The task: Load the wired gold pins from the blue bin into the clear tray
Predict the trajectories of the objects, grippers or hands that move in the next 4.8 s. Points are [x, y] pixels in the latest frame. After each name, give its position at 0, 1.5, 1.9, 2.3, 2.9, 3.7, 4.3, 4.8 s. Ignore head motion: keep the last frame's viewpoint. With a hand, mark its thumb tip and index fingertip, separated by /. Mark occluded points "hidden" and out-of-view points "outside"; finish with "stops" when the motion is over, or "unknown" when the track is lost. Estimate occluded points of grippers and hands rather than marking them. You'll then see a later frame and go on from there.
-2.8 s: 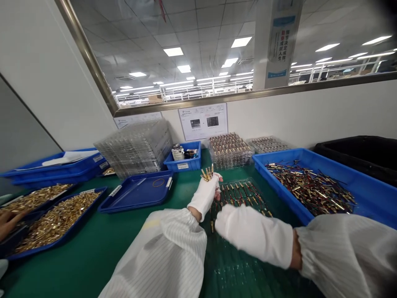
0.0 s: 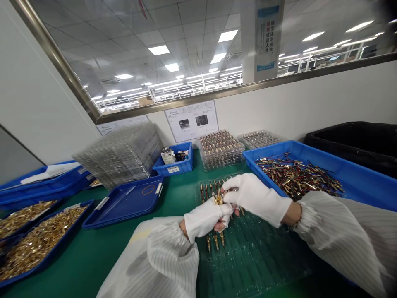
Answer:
small bunch of wired gold pins: [219, 199] [207, 180] [214, 177] [226, 187] [226, 186] [231, 192] [224, 194] [232, 204]
left hand: [233, 211]/[235, 213] [213, 184]/[214, 184] [214, 178]/[217, 189] [226, 189]/[228, 203] [223, 193]/[223, 203] [230, 201]/[233, 206] [221, 196]/[225, 198] [227, 203]/[233, 203]
right hand: [227, 198]/[225, 203] [240, 228]/[240, 234] [234, 224]/[230, 228] [226, 190]/[222, 182] [233, 188]/[226, 178] [237, 188]/[234, 185] [259, 231]/[253, 239] [263, 221]/[258, 223]

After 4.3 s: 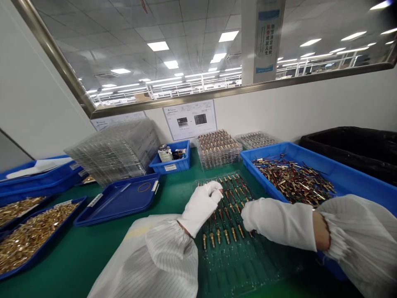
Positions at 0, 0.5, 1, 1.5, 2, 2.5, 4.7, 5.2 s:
small bunch of wired gold pins: [221, 192] [229, 203] hidden hidden hidden hidden hidden hidden
left hand: [218, 194]/[222, 196] [224, 202]/[230, 201] [253, 246]/[270, 235] [264, 258]/[279, 235] [270, 255]/[283, 226] [298, 205]/[284, 166] [288, 207]/[285, 179] unknown
right hand: [255, 229]/[249, 237] [259, 220]/[254, 221] [262, 195]/[257, 198] [322, 190]/[307, 176] [313, 211]/[279, 162] [337, 206]/[295, 161] unknown

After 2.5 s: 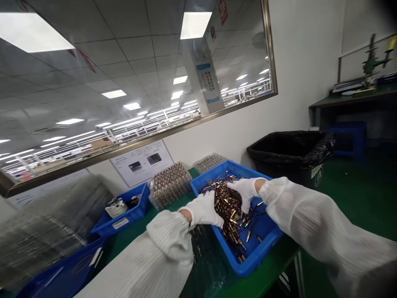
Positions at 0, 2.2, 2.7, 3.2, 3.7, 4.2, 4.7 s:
large bunch of wired gold pins: [226, 199] [225, 205] [219, 201] [214, 196] [219, 189] [218, 170] [217, 170]
left hand: [222, 225]/[215, 191] [221, 228]/[219, 202] unknown

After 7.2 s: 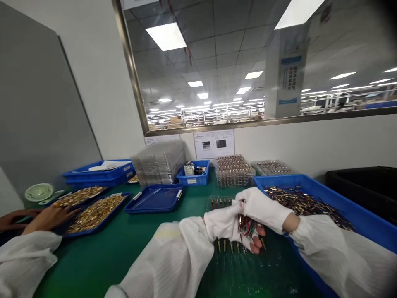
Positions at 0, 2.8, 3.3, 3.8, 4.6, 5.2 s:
large bunch of wired gold pins: [247, 223] hidden [225, 199] [229, 210] stops
right hand: [235, 204]/[241, 212] [223, 229]/[211, 206] [224, 209]/[233, 182] [224, 222]/[221, 193] [222, 220]/[222, 207] [222, 218]/[223, 201]

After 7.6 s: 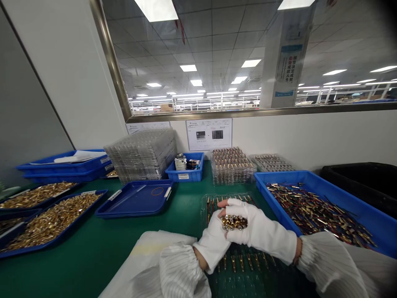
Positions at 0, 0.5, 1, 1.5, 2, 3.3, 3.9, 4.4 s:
left hand: [235, 227]/[231, 215] [236, 225]/[235, 214] [238, 223]/[238, 216] [237, 223]/[237, 216] [240, 225]/[244, 219] [238, 228]/[243, 221] [238, 229]/[243, 229] [238, 229]/[238, 220]
right hand: [229, 239]/[220, 220] [229, 238]/[221, 224] [228, 238]/[221, 224] [228, 239]/[223, 227] [229, 237]/[223, 223] [230, 241]/[225, 230] [231, 241]/[223, 231] [231, 241]/[221, 230]

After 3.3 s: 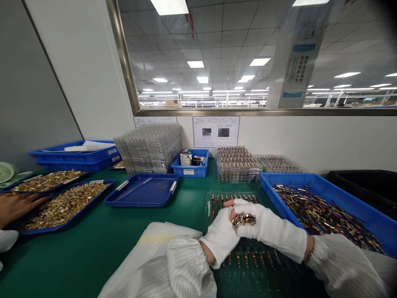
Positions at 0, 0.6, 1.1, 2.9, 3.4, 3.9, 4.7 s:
large bunch of wired gold pins: [244, 220] [244, 223] [242, 224] [240, 220] [239, 213] [243, 214] [246, 209]
right hand: [238, 236]/[232, 225] [238, 236]/[230, 225] [238, 236]/[228, 225] [234, 229]/[226, 209] [235, 219]/[232, 196] [245, 196]/[237, 188] [255, 189]/[245, 185]

